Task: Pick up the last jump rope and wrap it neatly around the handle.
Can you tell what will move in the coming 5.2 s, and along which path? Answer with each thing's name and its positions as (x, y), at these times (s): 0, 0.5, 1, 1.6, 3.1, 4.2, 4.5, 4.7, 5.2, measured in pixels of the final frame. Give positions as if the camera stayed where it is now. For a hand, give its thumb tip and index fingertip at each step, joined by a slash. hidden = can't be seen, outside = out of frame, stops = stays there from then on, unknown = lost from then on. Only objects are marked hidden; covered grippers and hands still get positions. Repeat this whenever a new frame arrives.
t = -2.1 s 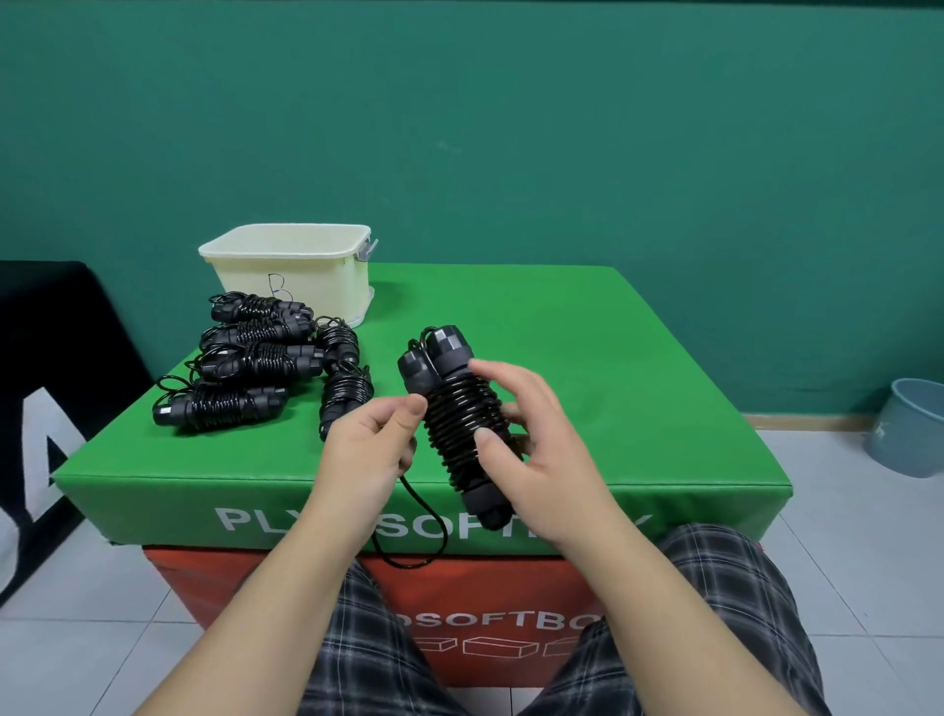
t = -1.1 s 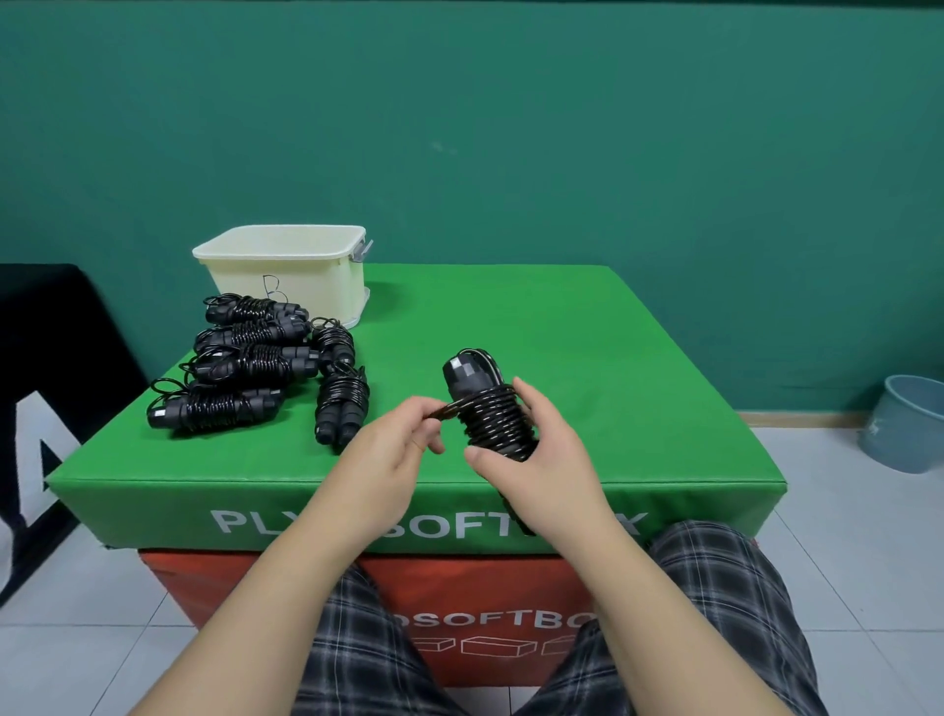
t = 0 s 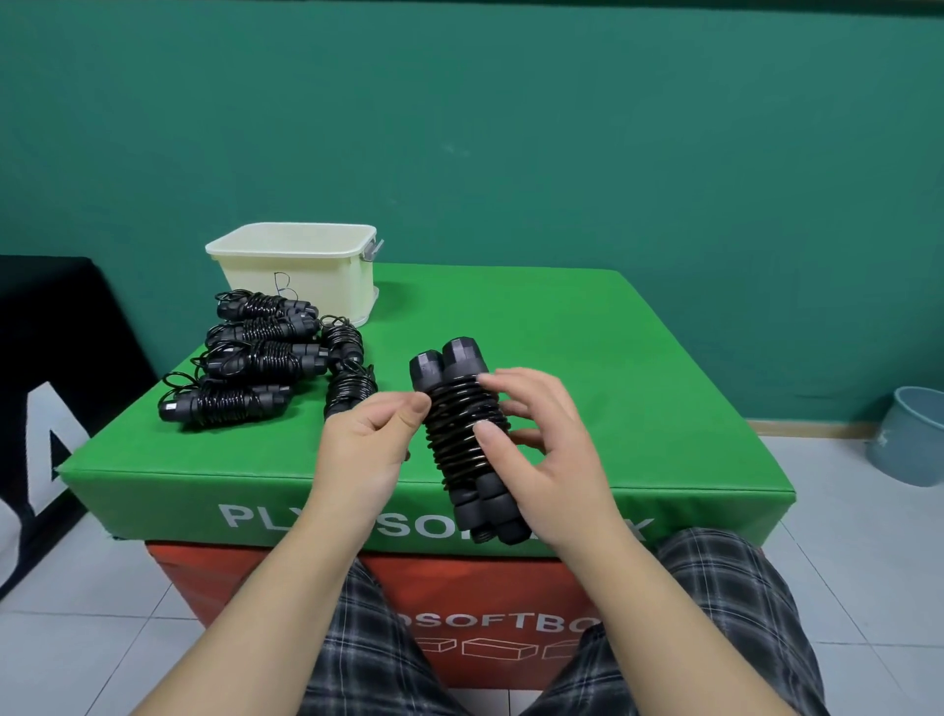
black jump rope: (468, 435) (491, 424) (498, 440) (489, 453) (461, 484) (479, 503) (473, 501) (460, 481) (462, 448)
left hand: (422, 394)/(439, 422) (459, 425)/(474, 421) (426, 411)/(419, 424) (441, 419)/(464, 415) (477, 442)/(450, 425) (491, 461)/(468, 442) (487, 459)/(460, 440) (472, 441)/(446, 424) (482, 426)/(478, 389)
right hand: (479, 423)/(468, 376) (464, 467)/(512, 374) (472, 476)/(481, 381) (483, 472)/(483, 393) (478, 438)/(489, 381) (532, 437)/(550, 388) (517, 443)/(516, 415) (506, 441)/(503, 422) (501, 421)/(495, 405)

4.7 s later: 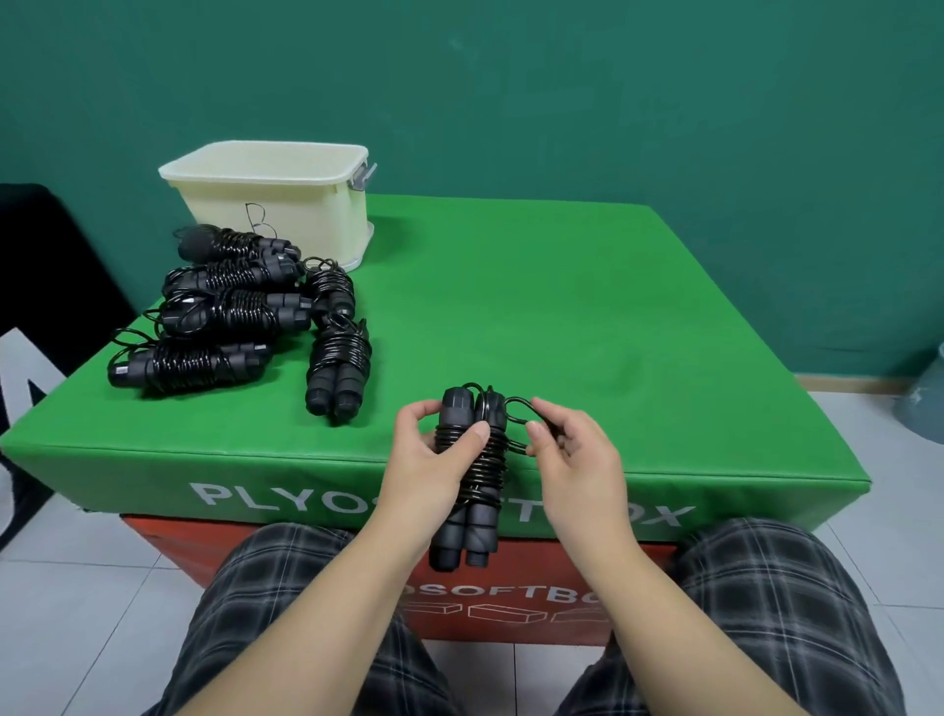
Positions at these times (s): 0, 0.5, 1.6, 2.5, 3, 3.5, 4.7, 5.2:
black jump rope: (472, 469) (474, 426) (462, 427) (456, 423) (456, 406) (460, 402) (486, 396) (465, 366)
left hand: (487, 422)/(454, 400) (497, 400)/(494, 356) (480, 402)/(467, 359) (438, 361)/(449, 354) (440, 361)/(432, 354) (436, 348)/(433, 354) (444, 356)/(434, 399) (461, 351)/(423, 384)
right hand: (529, 421)/(524, 397) (520, 391)/(515, 375) (486, 388)/(483, 387) (502, 398)/(495, 391) (446, 403)/(459, 364) (451, 400)/(467, 351) (477, 383)/(478, 344) (453, 364)/(475, 332)

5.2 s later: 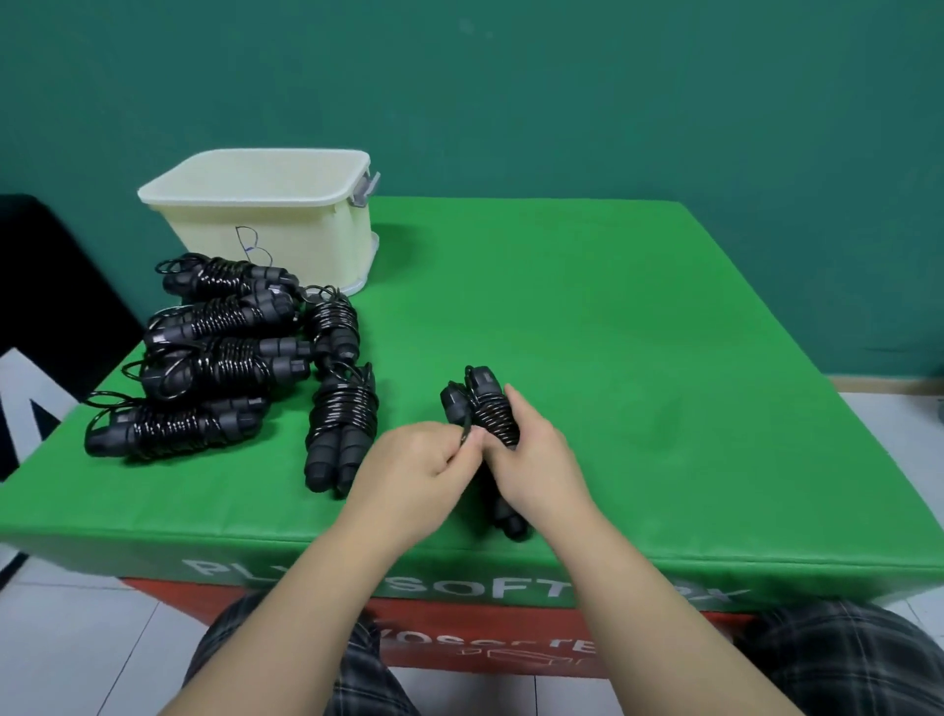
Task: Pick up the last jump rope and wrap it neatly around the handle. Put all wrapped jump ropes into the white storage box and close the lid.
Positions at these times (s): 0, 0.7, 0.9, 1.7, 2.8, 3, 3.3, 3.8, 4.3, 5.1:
black jump rope: (487, 435) (388, 314) (355, 315) (332, 314) (338, 321) (345, 322) (338, 280) (408, 254) (456, 273) (501, 305)
white storage box marked B: (265, 219) (265, 219) (265, 219) (270, 216) (474, 233) (519, 242) (537, 242) (534, 332) (549, 342) (539, 338)
white box lid: (370, 263) (370, 263) (370, 263) (370, 263) (441, 312) (477, 324) (507, 252) stops
left hand: (482, 428)/(439, 475) (374, 291)/(391, 314) (334, 312)/(341, 316) (310, 319)/(333, 333) (306, 310)/(325, 325) (313, 302)/(329, 323) (297, 261)/(321, 280) (403, 204)/(383, 254) (458, 230)/(437, 266) (396, 309)/(398, 271)
right hand: (471, 425)/(495, 380) (396, 301)/(390, 273) (389, 262)/(385, 256) (324, 203)/(308, 211) (546, 232)/(521, 235) (607, 252)/(580, 251) (635, 271)/(614, 267) (655, 396)/(638, 370) (630, 391)/(627, 383) (494, 295)/(511, 266)

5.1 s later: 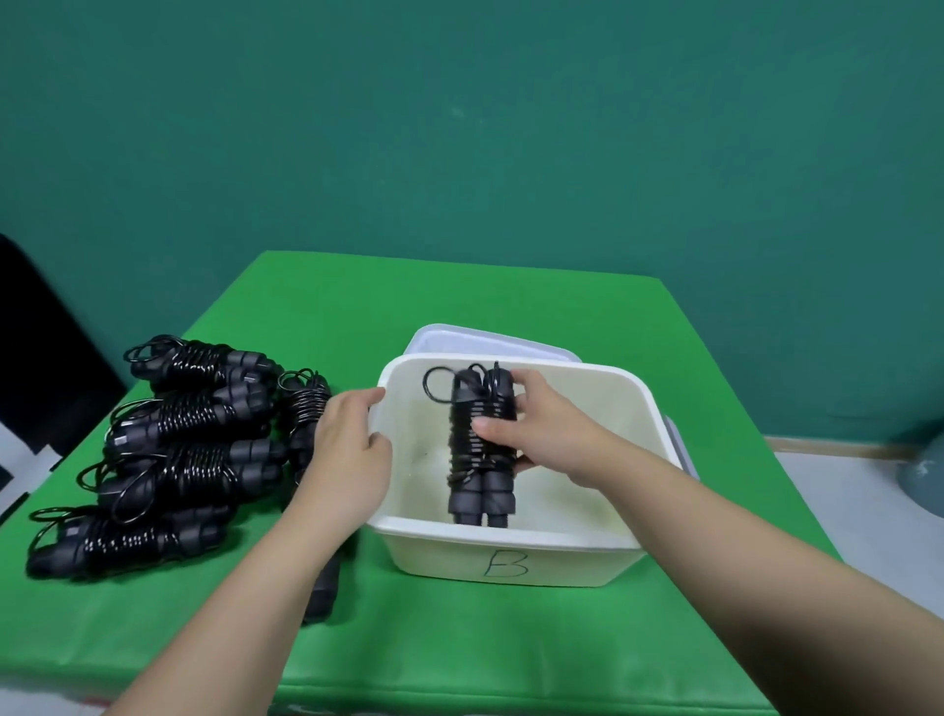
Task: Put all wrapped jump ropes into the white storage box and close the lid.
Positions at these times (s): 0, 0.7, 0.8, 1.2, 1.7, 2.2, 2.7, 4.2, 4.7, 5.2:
black jump rope: (481, 443) (443, 485) (437, 486) (429, 483) (429, 482) (429, 480) hidden (444, 478) (423, 473) (423, 473)
black jump rope: (325, 576) (325, 576) (325, 576) (325, 576) (321, 526) (322, 418) (442, 421) (499, 482) (494, 481) (478, 483)
black jump rope: (195, 475) (195, 475) (195, 475) (195, 475) (195, 475) (195, 475) (195, 475) (195, 475) (195, 475) (172, 480)
left hand: (374, 431)/(379, 386) (366, 437)/(381, 387) (366, 436)/(381, 387) (342, 419)/(356, 395) (350, 532)/(303, 472) (366, 422)/(286, 342) (468, 417)/(413, 334) (458, 463)/(446, 414) (422, 396)/(443, 364) (285, 451)/(273, 409)
right hand: (475, 422)/(493, 385) (432, 476)/(440, 469) (429, 475)/(438, 469) (423, 465)/(454, 475) (427, 457)/(447, 465) (444, 374)/(440, 441) (447, 377)/(423, 409) (522, 470)/(513, 475) (491, 489)/(495, 483) (477, 489)/(494, 478)

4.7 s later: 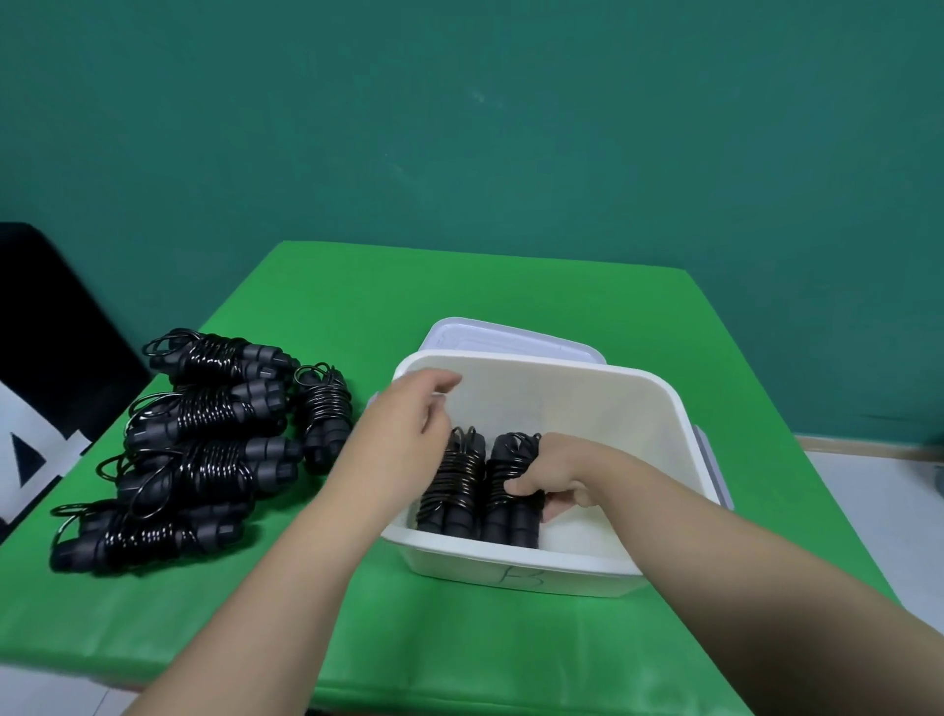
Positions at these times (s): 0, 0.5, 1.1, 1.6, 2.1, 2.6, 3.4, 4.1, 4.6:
black jump rope: (513, 487) (497, 490) (491, 498) (510, 522) (510, 522) (508, 505) (507, 493) (500, 491) (498, 492)
black jump rope: (209, 471) (186, 477) (222, 450) (447, 392) (542, 445) (539, 447) (583, 480) (559, 488) (554, 490)
left hand: (439, 397)/(460, 363) (299, 449)/(288, 406) (252, 479)/(267, 412) (428, 436)/(485, 377) (519, 487)/(531, 405) (507, 549)/(526, 517) (511, 543)/(518, 503) stops
right hand: (508, 492)/(512, 484) (494, 491)/(512, 479) (488, 495)/(506, 482) (521, 370)/(499, 443) (510, 401)/(497, 437) (513, 400)/(502, 438) (565, 450)/(587, 461) (526, 477)/(555, 477) (544, 478)/(548, 479)

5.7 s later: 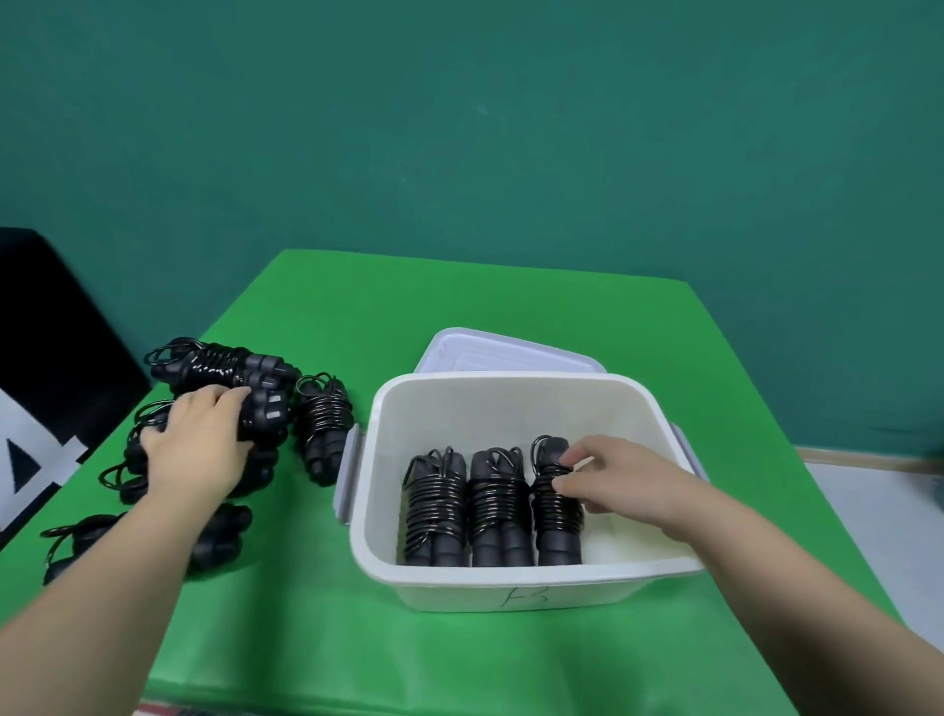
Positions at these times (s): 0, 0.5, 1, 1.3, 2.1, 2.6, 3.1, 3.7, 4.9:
black jump rope: (556, 502) (582, 533) (582, 533) (582, 533) (582, 533) (570, 497) (557, 504) (567, 498) (567, 510)
black jump rope: (221, 413) (488, 408) (558, 479) (563, 461) (561, 463) (615, 457) (603, 473) (605, 493) (613, 541)
left hand: (247, 444)/(238, 386) (452, 439)/(511, 391) (503, 519)/(544, 457) (534, 509)/(515, 491) (507, 549)/(557, 511) (511, 553)/(576, 509) (513, 559)/(570, 511) (517, 562)/(572, 512) (478, 479)/(499, 457)
right hand: (550, 481)/(552, 464) (564, 453)/(548, 456) (563, 519)/(554, 454) (589, 506)/(571, 444) (594, 507)/(572, 440) (638, 493)/(603, 387) (612, 523)/(605, 454) (614, 548)/(597, 453) (558, 478)/(558, 452)

